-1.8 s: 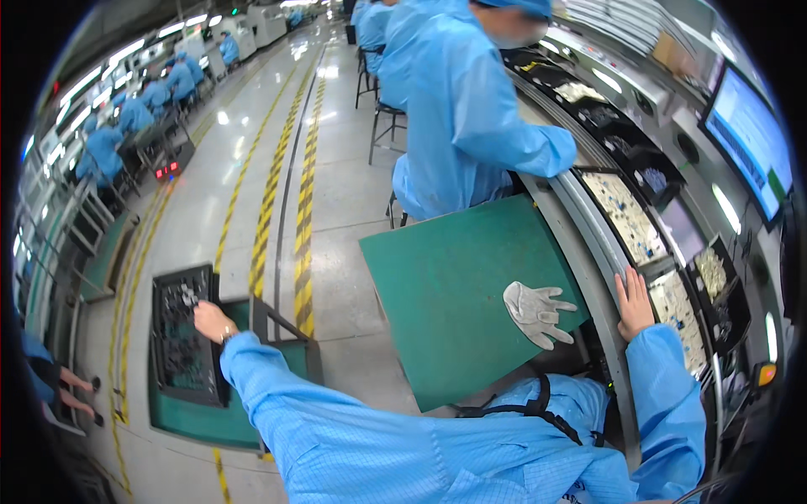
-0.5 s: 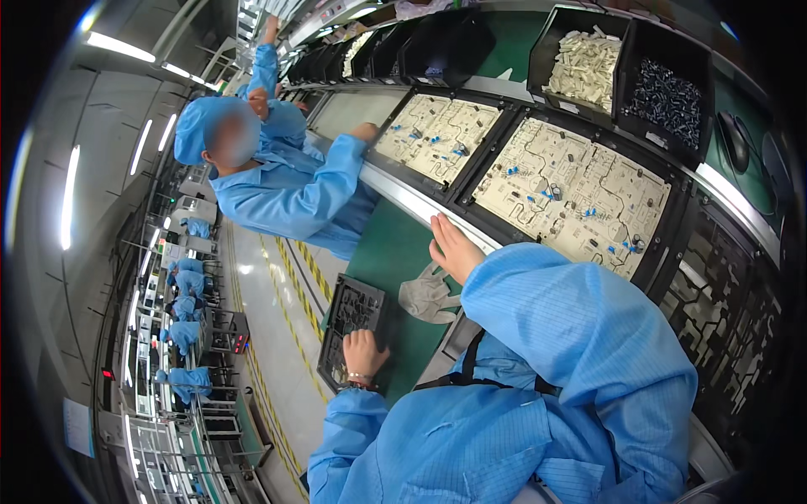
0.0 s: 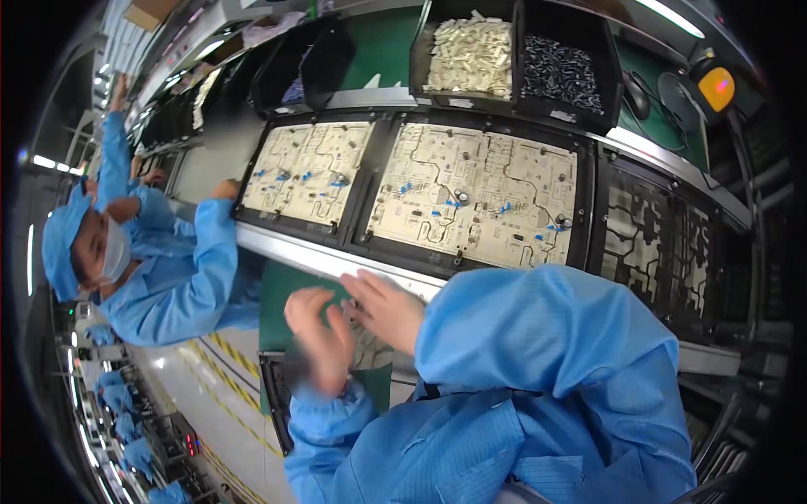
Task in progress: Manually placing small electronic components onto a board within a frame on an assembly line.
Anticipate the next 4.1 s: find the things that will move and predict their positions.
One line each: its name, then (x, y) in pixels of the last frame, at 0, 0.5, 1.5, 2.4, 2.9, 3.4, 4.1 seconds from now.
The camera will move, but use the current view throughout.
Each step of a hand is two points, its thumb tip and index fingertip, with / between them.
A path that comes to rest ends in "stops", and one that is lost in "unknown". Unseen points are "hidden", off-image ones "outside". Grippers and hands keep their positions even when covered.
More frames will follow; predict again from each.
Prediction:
black carrier frame: (656, 246) (656, 246) (652, 249) (655, 254) (629, 245) stops
left hand: (330, 308)/(330, 297) (602, 293)/(606, 277) (606, 306)/(638, 261) (601, 277)/(606, 220) (581, 247)/(587, 211) (557, 241)/(570, 200) (590, 223)/(594, 202)
right hand: (376, 321)/(356, 302) (613, 333)/(604, 319) (665, 336)/(658, 329) (685, 377)/(682, 368) (689, 494)/(694, 483) unknown

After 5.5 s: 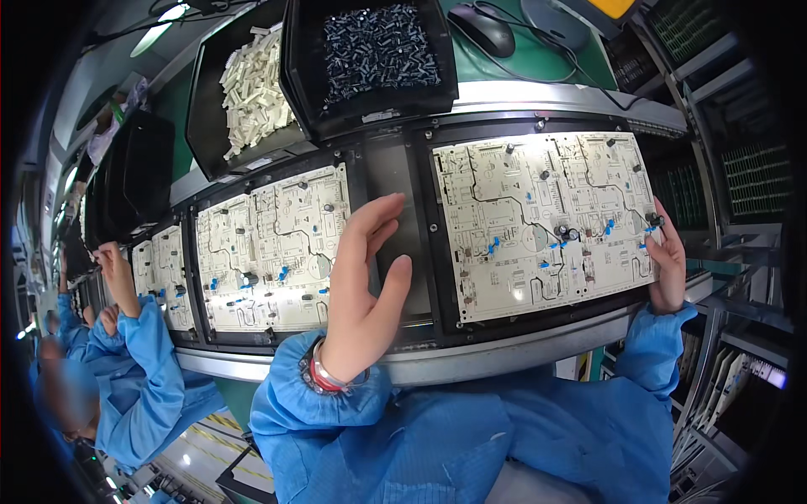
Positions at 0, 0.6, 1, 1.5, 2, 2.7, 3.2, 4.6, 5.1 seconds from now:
cream circuit board: (545, 224) (543, 213) (539, 216) (534, 221) (517, 221) stops
left hand: (400, 263)/(393, 200) (403, 268)/(411, 217) (438, 295)/(460, 264) (458, 308)/(471, 283) (446, 326)/(465, 285) (439, 312)/(461, 286) (419, 172)/(445, 140) (421, 174)/(436, 151) (393, 116)/(392, 117)
right hand: (645, 240)/(649, 201) (648, 231)/(653, 194) (641, 239)/(649, 198) (631, 236)/(621, 211) (572, 304)/(560, 289) (636, 276)/(631, 250) (638, 252)/(633, 240) (609, 133)/(612, 129) (520, 78)/(501, 52)

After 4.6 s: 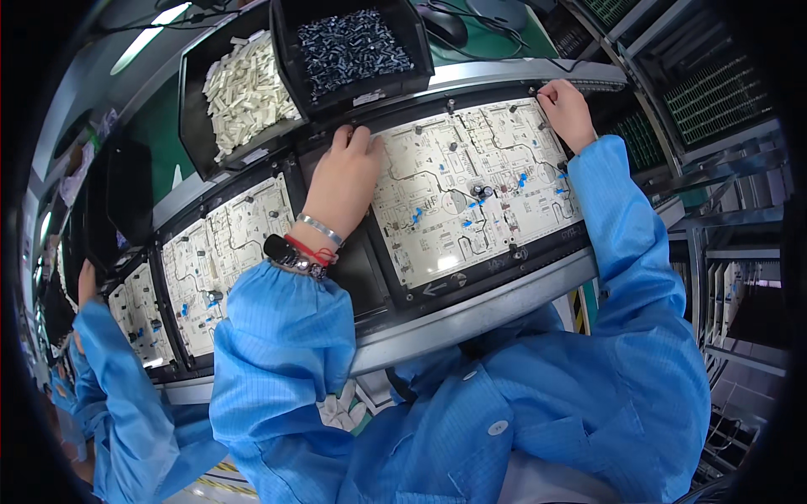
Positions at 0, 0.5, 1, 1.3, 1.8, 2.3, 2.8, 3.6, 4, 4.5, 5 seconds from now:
small black capacitors: hidden hidden hidden (349, 49) (451, 206) (483, 232) (483, 237) hidden hidden hidden hidden
left hand: (363, 165)/(374, 141) (325, 108)/(325, 111) (283, 113)/(280, 104) (266, 89)/(264, 89) (379, 201)/(381, 167) (379, 195)/(390, 175) (385, 190)/(396, 165) (462, 182)/(464, 153) (463, 178)/(467, 155) (465, 161)/(460, 154) (284, 99)/(284, 104)
right hand: (540, 95)/(542, 91) (435, 53)/(413, 35) (362, 65)/(361, 64) (364, 50)/(366, 49) (460, 213)/(447, 207) (457, 237)/(445, 233) (455, 237)/(439, 231) (491, 90)/(465, 60) (518, 114)/(496, 72) (437, 41)/(424, 33) (472, 77)/(463, 76)

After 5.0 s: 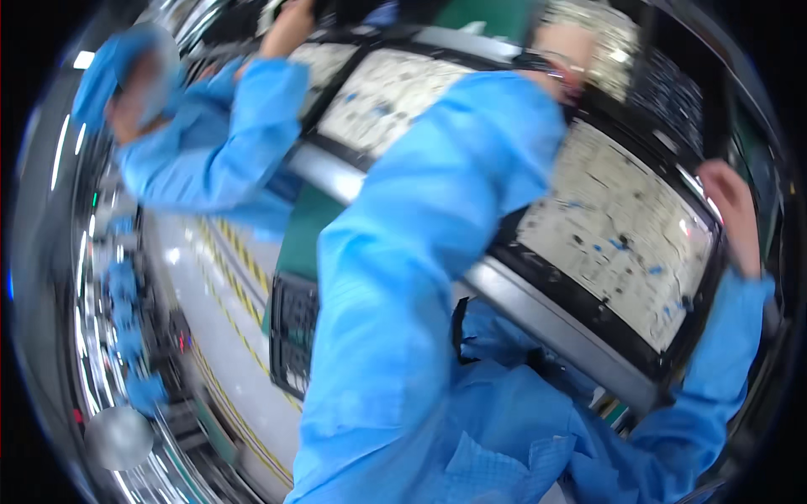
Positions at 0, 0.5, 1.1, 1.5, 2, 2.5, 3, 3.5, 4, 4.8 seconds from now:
small white connector: hidden hidden hidden (623, 104) (595, 116) (646, 205) (645, 221) hidden hidden hidden
left hand: (580, 62)/(577, 64) (576, 45)/(578, 48) (554, 21)/(567, 20) (622, 97)/(635, 82) (597, 105)/(616, 99) (640, 208)/(656, 205) (642, 230)/(645, 215) (630, 220)/(655, 206) (631, 217)/(661, 209) (574, 178)/(595, 174)
right hand: (707, 184)/(702, 178) (694, 200)/(689, 178) (607, 264)/(607, 251) (600, 263)/(600, 250) (597, 260)/(596, 246) (690, 231)/(688, 216) (711, 236)/(707, 231) (708, 235)/(702, 231) (706, 237)/(700, 231) (696, 233)/(693, 226)

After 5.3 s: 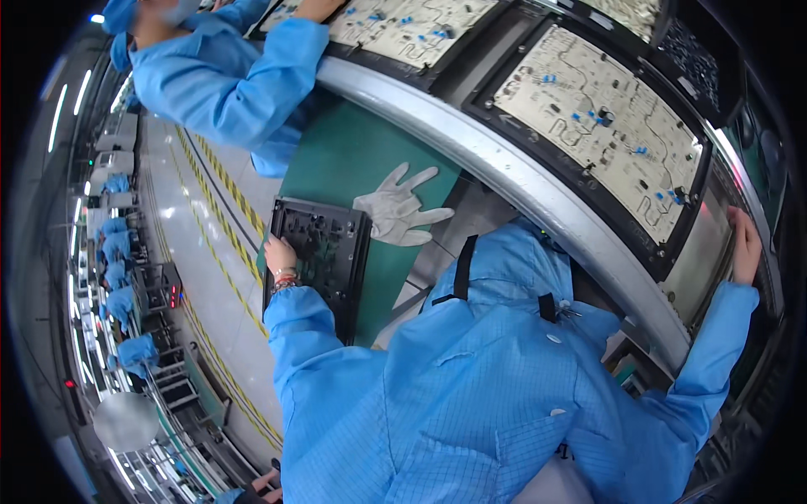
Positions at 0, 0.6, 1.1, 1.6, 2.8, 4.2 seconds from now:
black carrier frame: (318, 265) (307, 264) (396, 220) (709, 266) (699, 262) (685, 240)
left hand: (281, 236)/(275, 240) (245, 238)/(240, 239) (276, 260)/(239, 237) unknown
right hand: (735, 216)/(740, 206) (731, 217)/(724, 214) (741, 259)/(735, 241) (750, 388)/(756, 361) (746, 320)/(736, 316) outside

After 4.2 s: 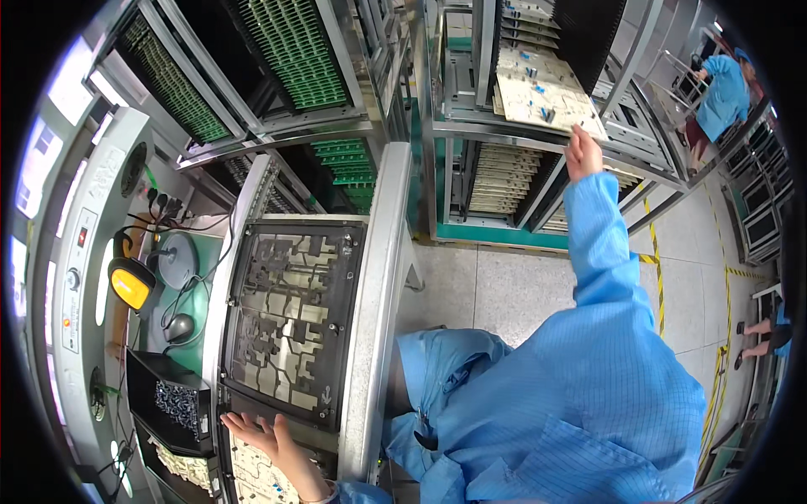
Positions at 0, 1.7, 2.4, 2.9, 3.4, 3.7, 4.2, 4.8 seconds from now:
cream circuit board: (546, 94) (319, 296) (320, 305) (312, 322) (301, 348) stops
left hand: (270, 418)/(223, 413) (270, 503)/(250, 485) (251, 496)/(250, 497) (276, 494)/(271, 496) (271, 471)/(263, 452) (315, 455)/(302, 440) (324, 448)/(305, 438) (274, 443)/(263, 418)
right hand: (576, 126)/(577, 136) (308, 239)/(294, 225) (311, 256)/(293, 240) (300, 271)/(273, 266) (319, 338)/(296, 333) (331, 366)/(310, 363) (322, 284)/(296, 281) (299, 266)/(286, 275)

